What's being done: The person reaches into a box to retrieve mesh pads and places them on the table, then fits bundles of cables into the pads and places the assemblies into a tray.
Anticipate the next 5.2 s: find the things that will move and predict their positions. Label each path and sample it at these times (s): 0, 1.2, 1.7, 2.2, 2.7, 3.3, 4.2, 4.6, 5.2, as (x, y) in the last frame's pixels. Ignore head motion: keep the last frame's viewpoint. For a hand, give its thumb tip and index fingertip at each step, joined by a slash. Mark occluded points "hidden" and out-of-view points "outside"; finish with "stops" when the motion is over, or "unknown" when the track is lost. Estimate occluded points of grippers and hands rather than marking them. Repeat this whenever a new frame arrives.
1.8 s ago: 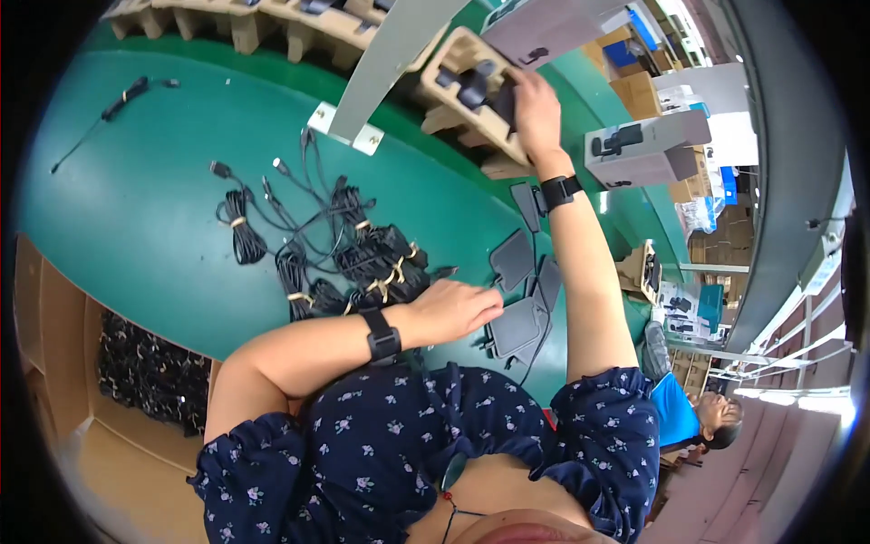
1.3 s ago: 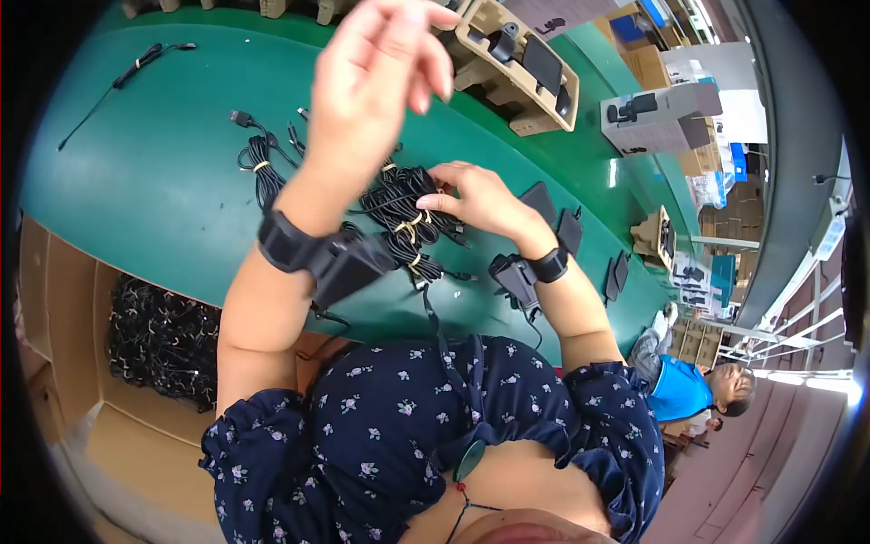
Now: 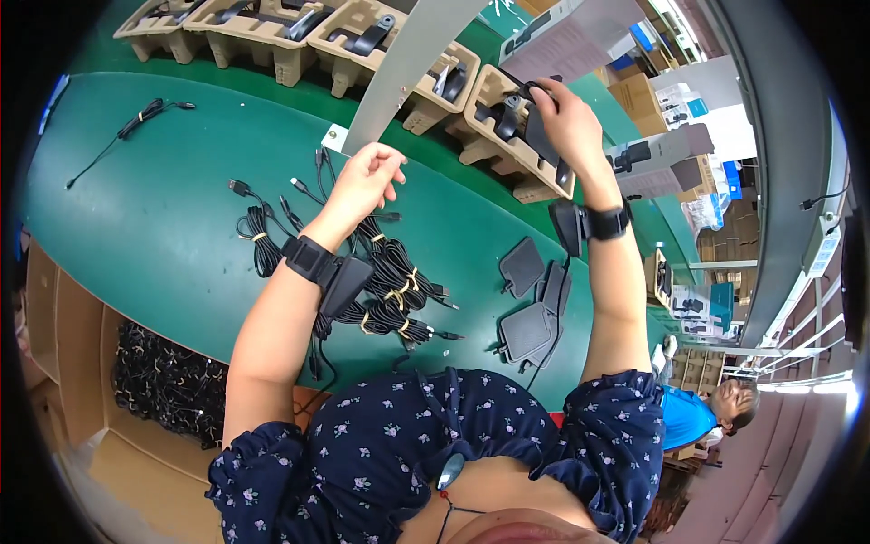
black square mesh pad: (522, 267) (522, 267) (522, 267) (489, 261) (494, 269) (500, 260) (495, 85) (490, 92) (506, 106)
coiled black cable: (531, 91) (508, 111) (548, 141) stops
left hand: (402, 159)/(406, 161) (396, 167)/(404, 167) (395, 164)/(403, 166) (388, 167)/(396, 161) (388, 170)/(397, 167) (392, 167)/(400, 166) (381, 167)/(388, 168) (379, 171)/(389, 164) (437, 199)/(446, 181)
right hand: (541, 90)/(544, 83) (508, 101)/(506, 99) (515, 271)/(540, 229) (471, 289)/(473, 244) (467, 308)/(489, 269) (481, 277)/(518, 242) (512, 75)/(519, 67) (490, 100)/(513, 88) (439, 230)/(450, 224)

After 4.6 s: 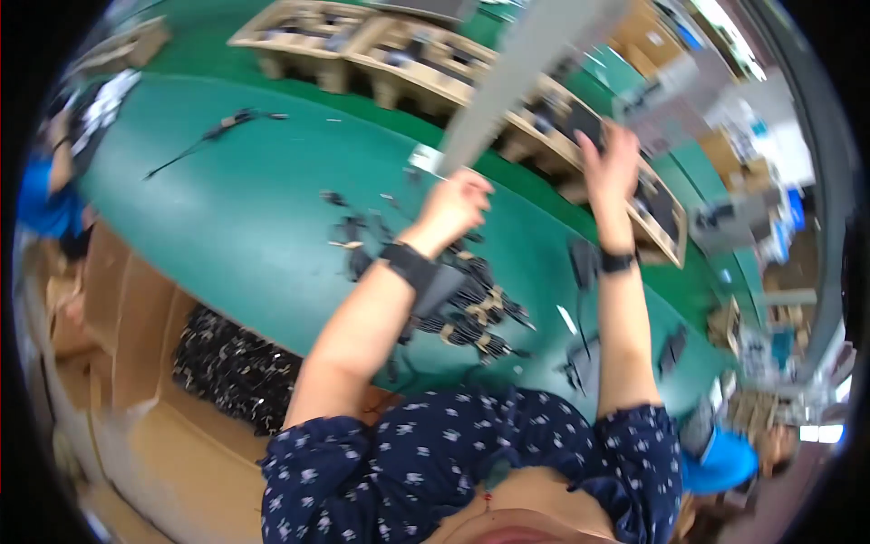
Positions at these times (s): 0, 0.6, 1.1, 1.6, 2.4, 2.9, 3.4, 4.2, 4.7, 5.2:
black square mesh pad: (586, 126) (600, 142) stops
coiled black cable: hidden (538, 254) (580, 221) (524, 249) (516, 238) (487, 243) (567, 131) (588, 122) (580, 114) (585, 128)
left hand: (479, 198)/(489, 192) (541, 233)/(548, 215) (530, 214)/(537, 230) (533, 219)/(530, 255) (514, 244)/(509, 241) (475, 226)/(474, 224) (419, 179)/(419, 167) (422, 185)/(423, 173) (423, 189)/(427, 182) (424, 188)/(430, 183)
right hand: (586, 135)/(606, 124) (539, 262)/(549, 257) (584, 225)/(593, 222) (519, 251)/(532, 213) (522, 249)/(520, 216) (487, 256)/(489, 223) (557, 135)/(569, 118) (592, 123)/(602, 120) (575, 124)/(583, 110) (583, 128)/(596, 128)

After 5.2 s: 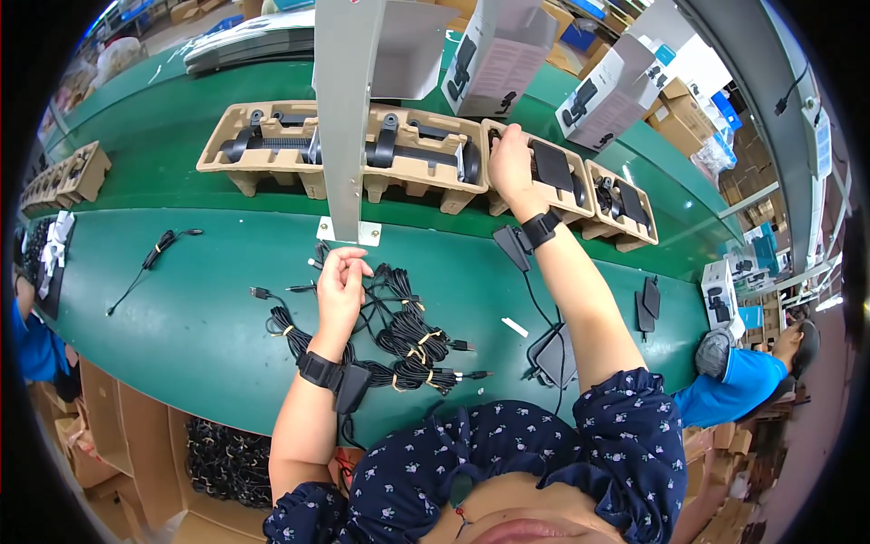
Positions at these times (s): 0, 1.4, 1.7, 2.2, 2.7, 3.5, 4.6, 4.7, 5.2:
black square mesh pad: (555, 358) (555, 358) (555, 358) (561, 351) (515, 353) (499, 149) (488, 173) stops
black square mesh pad: hidden hidden hidden (541, 352) (532, 344) (499, 334) stops
coiled black cable: (498, 139) hidden (564, 190) stops
coiled black cable: hidden hidden hidden hidden hidden hidden (411, 248) (410, 237) (392, 276)
open gray product box: (390, 52) (424, 58) (470, 64) stops
left hand: (361, 261)/(365, 254) (365, 271)/(371, 266) (357, 255)/(363, 251) (353, 259)/(359, 255) (356, 261)/(363, 256) (364, 260)/(370, 253) (394, 265)/(381, 230) (400, 266)/(381, 226) (395, 262)/(426, 265)
right hand: (496, 139)/(508, 135) (469, 53)/(467, 47) (554, 147)/(557, 129) (569, 371)/(557, 319) (526, 336)/(530, 320) (517, 161)/(540, 146) (424, 248)/(430, 235) (428, 239)/(434, 221) (411, 245)/(418, 222)

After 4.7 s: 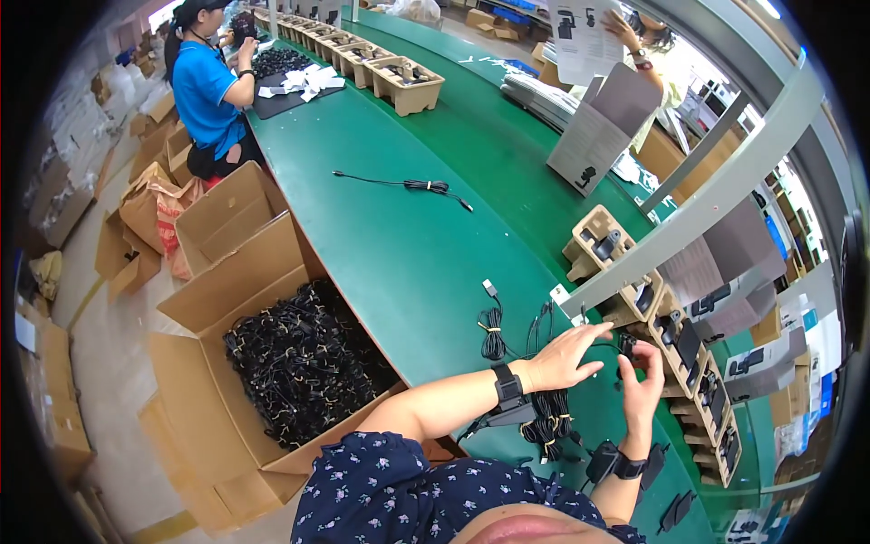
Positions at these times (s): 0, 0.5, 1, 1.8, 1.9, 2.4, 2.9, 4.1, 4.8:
black square mesh pad: (627, 444) (627, 444) (627, 444) (627, 444) (627, 444) (627, 444) (627, 444) (606, 458) (685, 326)
coiled black cable: (627, 350) (607, 364) (591, 387) (688, 329) (681, 331) (676, 323) (677, 333) (690, 355) (690, 355)
left hand: (600, 361)/(612, 329) (610, 357)/(616, 373) (597, 388)/(586, 398) (572, 342)/(572, 349) (571, 342)/(571, 350) (571, 344)/(570, 351) (570, 340)/(568, 350) (541, 400)/(561, 386) (547, 407)/(553, 386)
right hand: (625, 358)/(637, 350) (620, 354)/(634, 344) (589, 401)/(594, 369) (686, 327)/(688, 332) (678, 324)/(684, 332) (678, 314)/(682, 320) (674, 331)/(677, 329) (583, 489)/(602, 453) (692, 312)/(687, 305)

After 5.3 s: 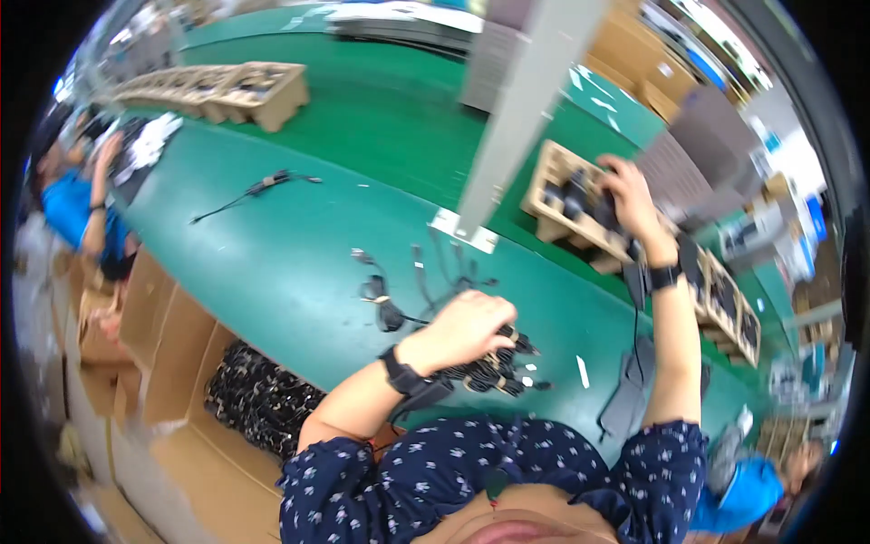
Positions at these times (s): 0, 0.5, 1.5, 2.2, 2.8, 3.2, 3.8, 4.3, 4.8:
black square mesh pad: (608, 208) (626, 246) (626, 246) (626, 246) (626, 246) (626, 246) hidden hidden hidden
coiled black cable: (506, 337) (509, 309) (528, 296) (563, 277) (607, 198) (607, 194) (622, 201) hidden hidden
left hand: (513, 346)/(507, 323) (522, 329)/(515, 290) (534, 314)/(543, 330) (521, 312)/(519, 316) (506, 297)/(509, 306) (525, 296)/(524, 305) (444, 274)/(447, 274) (274, 410)/(262, 416) (267, 424)/(261, 443)
right hand: (617, 187)/(606, 181) (523, 316)/(522, 281) (553, 292)/(561, 264) (583, 300)/(579, 272) (612, 185)/(615, 189) (606, 176)/(617, 179) (618, 188)/(624, 183) (351, 265)/(335, 260) (254, 315)/(250, 315)

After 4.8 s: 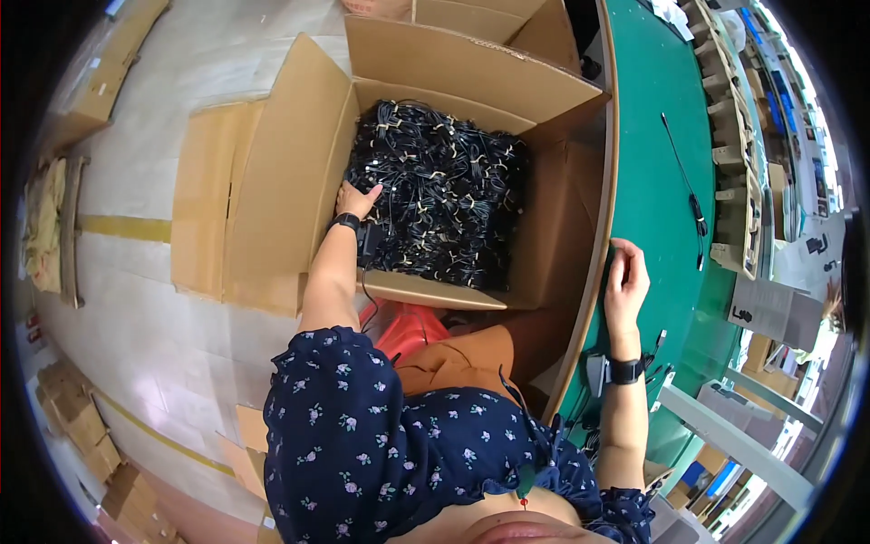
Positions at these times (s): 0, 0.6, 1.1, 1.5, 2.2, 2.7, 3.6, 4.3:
bunch of black coiled cables: (364, 184) (359, 181) (368, 182) (380, 180) (395, 188) (568, 167) (662, 273) (662, 303)
left hand: (382, 187)/(345, 179) (386, 184)/(352, 185) (389, 184)/(359, 185) (400, 184)/(370, 187) (413, 195)/(409, 190) (534, 112)/(551, 104) (679, 298)/(665, 238) (535, 181)/(532, 164)
right hand: (624, 254)/(619, 244) (622, 263)/(616, 254) (621, 261)/(614, 253) (622, 259)/(615, 252) (616, 243)/(612, 239) (605, 247)/(603, 242) (664, 356)/(662, 351) (659, 270)/(661, 256)

